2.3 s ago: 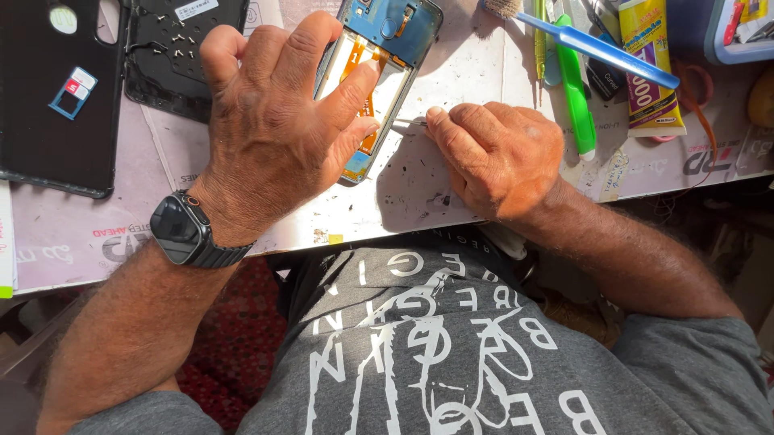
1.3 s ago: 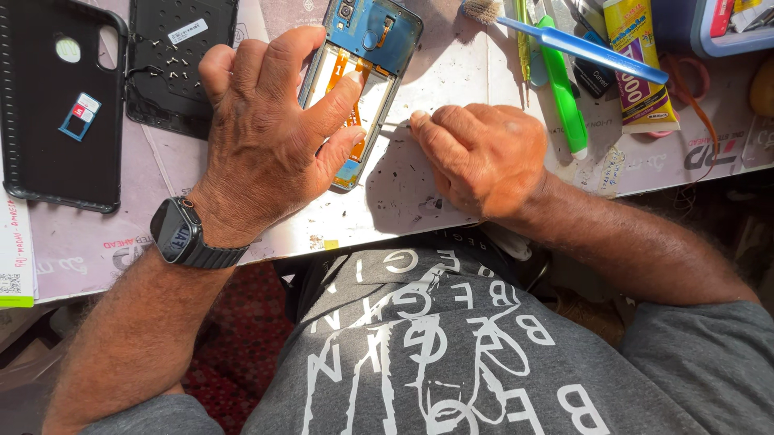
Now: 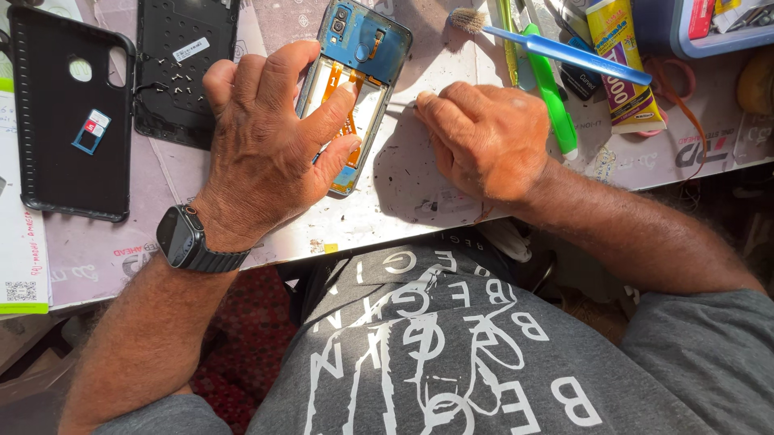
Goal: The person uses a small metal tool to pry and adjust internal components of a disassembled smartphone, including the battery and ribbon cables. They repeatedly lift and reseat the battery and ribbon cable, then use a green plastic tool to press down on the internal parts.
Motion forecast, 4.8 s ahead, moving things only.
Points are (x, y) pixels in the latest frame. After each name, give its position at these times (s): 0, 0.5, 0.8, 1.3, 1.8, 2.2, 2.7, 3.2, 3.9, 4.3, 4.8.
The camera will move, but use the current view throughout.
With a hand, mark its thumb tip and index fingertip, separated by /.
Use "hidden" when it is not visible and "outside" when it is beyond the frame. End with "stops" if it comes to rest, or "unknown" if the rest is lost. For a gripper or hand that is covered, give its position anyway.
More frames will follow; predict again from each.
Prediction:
metal tweezers: (405, 104) (409, 95) (401, 114) (411, 91) (410, 100) (408, 102) (411, 84) (405, 102) (414, 82) (409, 96) (414, 84)
right hand: (420, 118)/(415, 105) (426, 107)/(427, 101) (421, 117)/(421, 106) (424, 103)/(429, 101) (429, 112)/(426, 102) (426, 111)/(426, 99) (428, 97)/(433, 91) (425, 105)/(426, 96) (448, 107)/(434, 83) (445, 117)/(428, 94) (450, 110)/(434, 83)

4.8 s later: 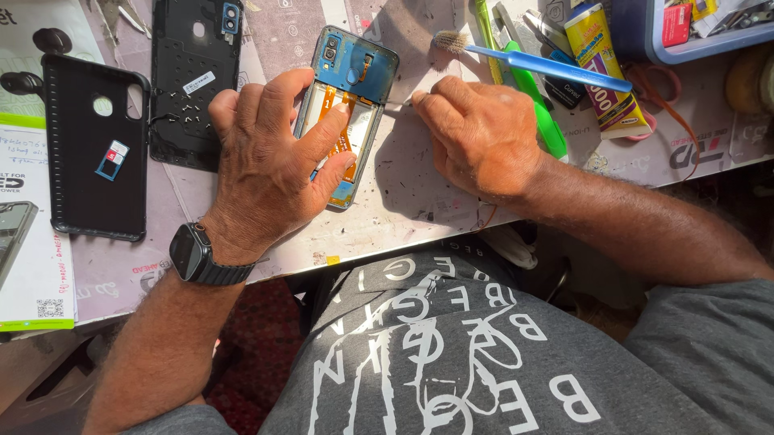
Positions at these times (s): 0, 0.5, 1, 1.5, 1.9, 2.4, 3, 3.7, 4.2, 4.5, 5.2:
metal tweezers: (402, 104) (400, 107) (401, 112) (403, 104) (403, 106) (398, 125) (405, 104) (411, 87) (405, 97) (408, 99) (407, 88)
right hand: (437, 126)/(419, 102) (434, 124)/(419, 107) (436, 131)/(416, 110) (437, 126)/(419, 108) (435, 128)/(420, 108) (431, 141)/(413, 118) (439, 119)/(424, 103) (446, 108)/(431, 91) (437, 113)/(425, 100) (441, 118)/(427, 103) (440, 105)/(427, 91)

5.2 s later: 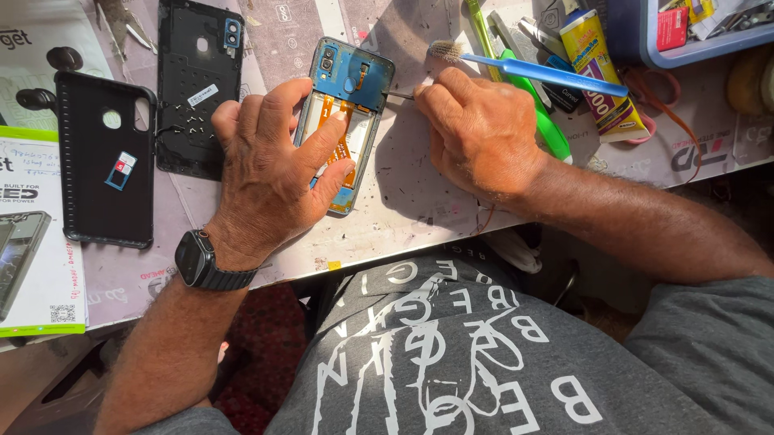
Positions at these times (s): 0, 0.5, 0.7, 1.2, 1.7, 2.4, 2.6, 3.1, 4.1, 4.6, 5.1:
metal tweezers: (404, 97) (421, 89) (391, 100) (359, 119) (441, 157) (390, 123) (385, 130) (379, 148) (391, 119) (376, 146) (408, 155)
right hand: (436, 113)/(423, 100) (423, 108)/(425, 88) (401, 112)/(386, 83) (389, 101)/(379, 86) (450, 160)/(453, 132) (423, 138)/(401, 114) (417, 146)/(397, 124) (410, 158)/(390, 138) (419, 142)/(401, 120) (407, 153)/(389, 130) (416, 155)/(388, 119)

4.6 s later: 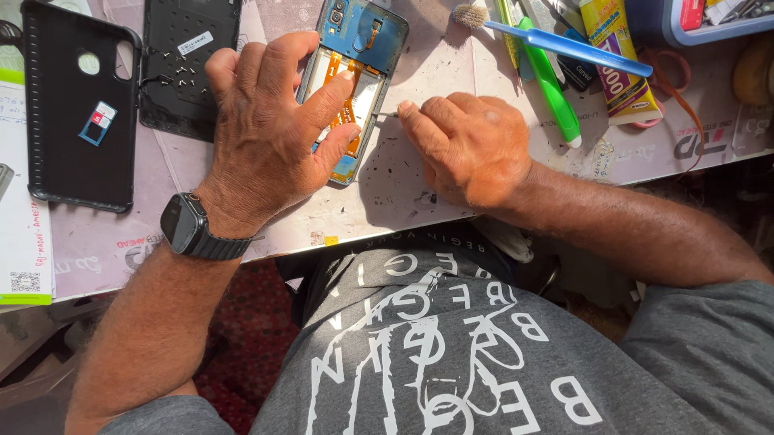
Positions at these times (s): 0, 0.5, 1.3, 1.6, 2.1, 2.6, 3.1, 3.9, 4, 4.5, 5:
metal tweezers: (389, 115) (423, 126) (381, 149) (383, 126) (386, 125) (381, 141) (391, 122) (382, 148) (379, 160) (376, 177) (381, 153)
left hand: (356, 132)/(346, 88) (347, 133)/(343, 85) (343, 122)/(335, 82) (345, 123)/(335, 83) (347, 125)/(335, 84) (346, 125)/(337, 83) (346, 128)/(339, 87) (348, 130)/(342, 89) (351, 128)/(342, 89) (344, 131)/(340, 91) (343, 134)/(340, 90)
right hand: (421, 125)/(405, 97) (430, 127)/(404, 85) (403, 155)/(397, 144) (399, 131)/(399, 126) (410, 132)/(403, 125) (406, 142)/(401, 135) (412, 134)/(402, 123) (406, 156)/(394, 149) (410, 167)/(396, 154) (405, 183)/(393, 173) (403, 163)/(391, 150)

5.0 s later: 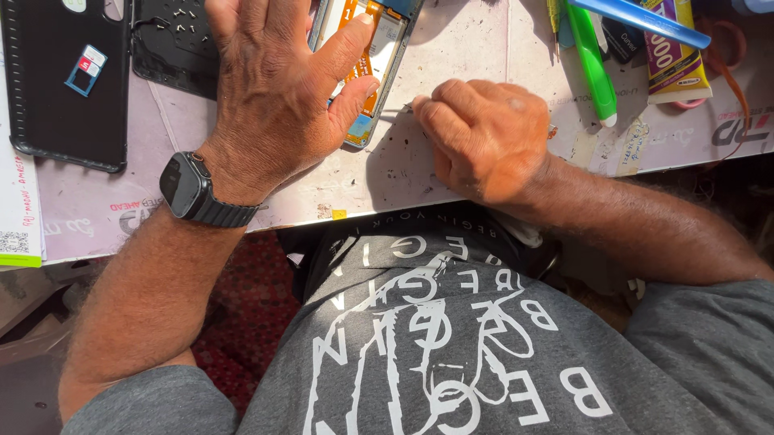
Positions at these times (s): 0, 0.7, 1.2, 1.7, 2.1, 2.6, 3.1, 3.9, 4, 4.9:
metal tweezers: (400, 111) (405, 99) (397, 108) (401, 111) (399, 109) (401, 104) (399, 107) (398, 112) (406, 92) (413, 78)
right hand: (423, 124)/(411, 108) (435, 122)/(420, 98) (427, 116)/(417, 98) (430, 117)/(421, 99) (432, 119)/(420, 100) (431, 120)/(418, 104) (429, 120)/(421, 105) (430, 117)/(419, 101) (438, 110)/(426, 93) (437, 92)/(432, 80)

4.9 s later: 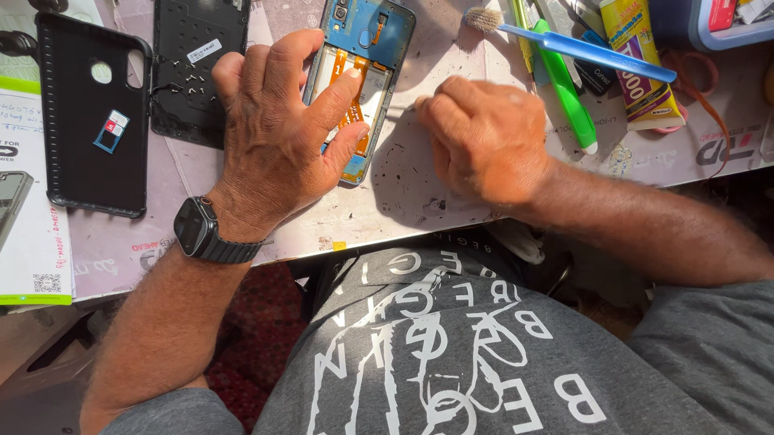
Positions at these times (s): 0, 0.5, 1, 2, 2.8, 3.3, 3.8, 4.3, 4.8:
metal tweezers: (405, 110) (401, 118) (414, 88) (429, 51) (418, 48) (459, 118) (462, 146) (406, 30) hidden
opened smartphone with orange ribbon cables: (357, 88) (358, 83) (361, 82) (354, 80) (354, 78) (338, 82) (328, 96) stops
blue toothbrush: (573, 47) (573, 47) (573, 47) (582, 21) (581, 10) (581, 17) stops
left hand: (358, 131)/(352, 82) (358, 128)/(353, 83) (359, 132)/(355, 85) (362, 132)/(354, 80) (360, 133)/(353, 79) (351, 115)/(341, 72) (353, 189)/(349, 196) (361, 191)/(349, 177) (354, 145)/(315, 70)
right hand: (429, 122)/(423, 112) (428, 113)/(424, 106) (446, 103)/(439, 99) (453, 64)/(450, 59) (444, 57)/(448, 55) (464, 128)/(471, 117) (462, 162)/(467, 146) (421, 35)/(422, 16) (486, 201)/(480, 172)

